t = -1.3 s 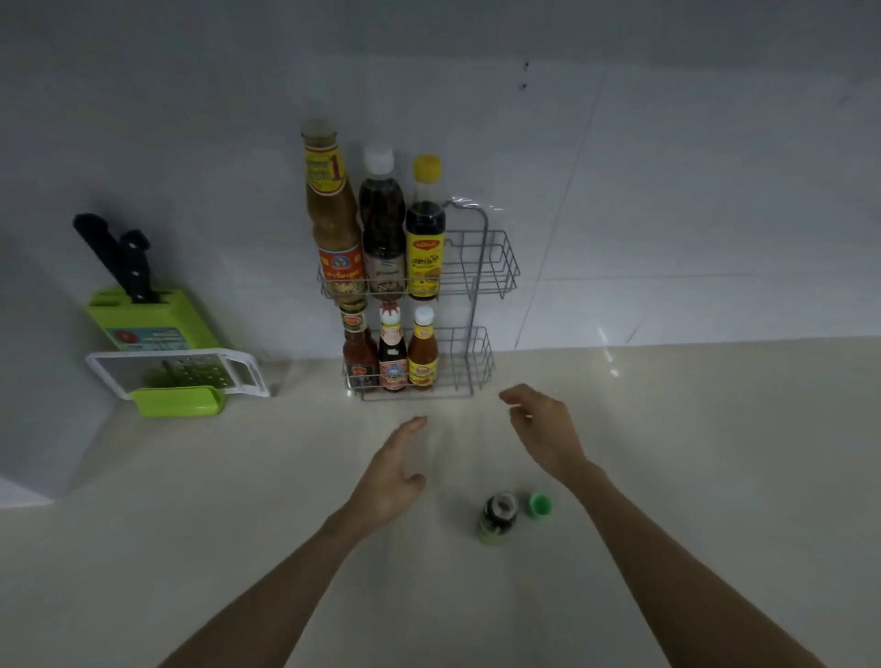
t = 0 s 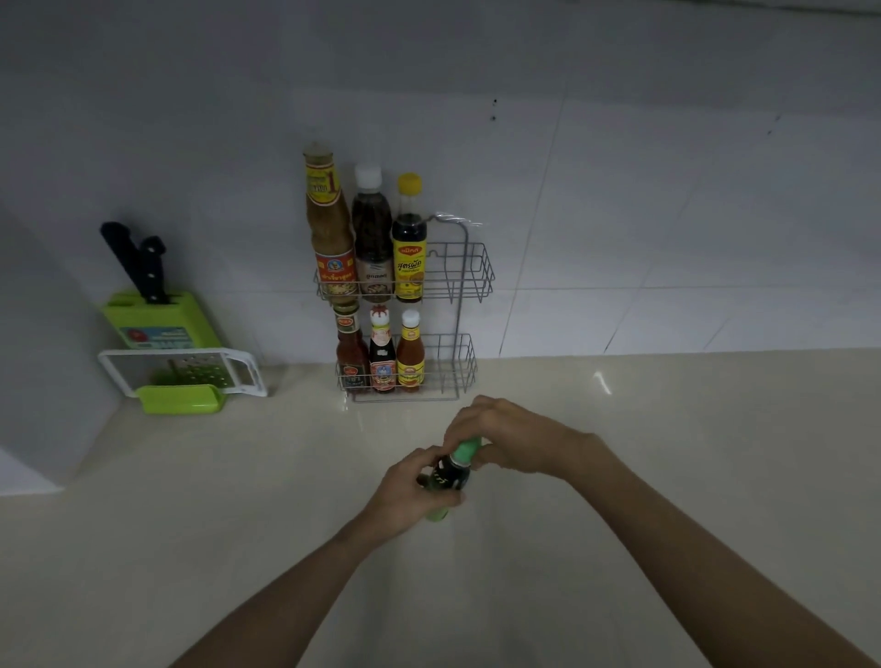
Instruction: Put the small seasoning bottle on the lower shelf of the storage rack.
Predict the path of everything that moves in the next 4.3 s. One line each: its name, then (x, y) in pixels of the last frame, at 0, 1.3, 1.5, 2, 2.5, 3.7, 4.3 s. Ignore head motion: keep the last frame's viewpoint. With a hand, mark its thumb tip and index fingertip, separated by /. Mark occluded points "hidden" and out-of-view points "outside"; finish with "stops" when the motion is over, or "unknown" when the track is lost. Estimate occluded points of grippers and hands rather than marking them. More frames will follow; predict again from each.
small dark seasoning bottle with green label: (446, 481) (442, 506) (440, 478) (435, 482) (438, 476) (441, 402) (436, 339)
green bottle cap: (467, 450) (457, 459) (455, 452) (452, 435) (456, 434) (463, 365) (439, 324)
left hand: (467, 496)/(463, 456) (461, 520)/(470, 481) (465, 488)/(454, 446) (458, 497)/(454, 455) (464, 492)/(455, 450) (439, 459)/(417, 400) (424, 413)/(403, 354)
right hand: (468, 465)/(447, 450) (445, 469)/(458, 445) (447, 435)/(434, 409) (420, 449)/(441, 402) (436, 447)/(463, 426) (446, 375)/(456, 365) (435, 341)/(435, 325)

